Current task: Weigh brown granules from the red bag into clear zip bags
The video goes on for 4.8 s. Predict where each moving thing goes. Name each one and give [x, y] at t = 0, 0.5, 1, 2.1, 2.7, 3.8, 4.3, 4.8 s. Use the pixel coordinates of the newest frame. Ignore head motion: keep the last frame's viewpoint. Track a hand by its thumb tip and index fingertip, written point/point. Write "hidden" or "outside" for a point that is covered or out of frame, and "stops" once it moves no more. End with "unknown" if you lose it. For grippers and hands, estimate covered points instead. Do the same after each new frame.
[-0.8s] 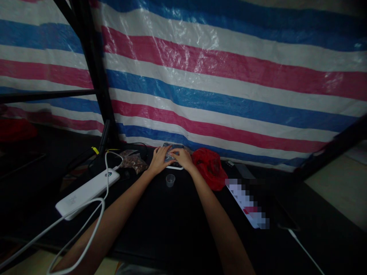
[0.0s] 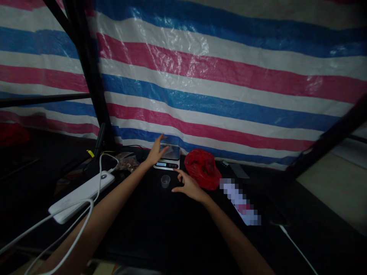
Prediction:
small clear plastic cup: [165, 181] [178, 163] [199, 166] [207, 170] [206, 173] [204, 175] [199, 173] [201, 172]
red plastic bag of granules: [202, 168] [202, 168] [202, 168] [201, 173] [200, 171] [197, 174] [198, 174] [201, 171]
left hand: [168, 146]/[164, 135] [182, 204]/[184, 194] [198, 196]/[198, 191] [193, 200]/[193, 203] [191, 179]/[194, 173] [177, 185]/[185, 173] [193, 177]/[192, 172] [198, 165]/[199, 164]
right hand: [173, 191]/[174, 170] [178, 164]/[179, 158] [201, 165]/[201, 158] [210, 174]/[206, 166] [208, 173]/[203, 171] [202, 178]/[201, 170] [202, 177]/[198, 170] [202, 175]/[200, 168]

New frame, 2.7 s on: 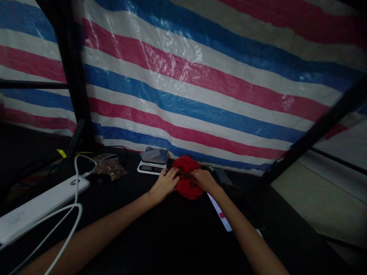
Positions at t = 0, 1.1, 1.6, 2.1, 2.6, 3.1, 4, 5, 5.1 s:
small clear plastic cup: [192, 179] [190, 181] [185, 179] [187, 178] [189, 177] [183, 167] [173, 150] [177, 147] [181, 163]
clear zip bag: [151, 154] [151, 154] [151, 154] [151, 154] [151, 154] [156, 155] hidden [156, 147] [156, 148]
left hand: [177, 186]/[180, 179] [161, 192]/[171, 179] [179, 183]/[178, 177] [185, 171]/[186, 170] [172, 170]/[171, 163] [161, 161]/[161, 151] unknown
right hand: [194, 179]/[190, 176] [188, 184]/[187, 176] [188, 183]/[185, 176] [188, 181]/[187, 173] [186, 178]/[187, 173] [183, 170]/[183, 162] [172, 153]/[170, 145] [177, 153]/[173, 146] [179, 166]/[176, 159]

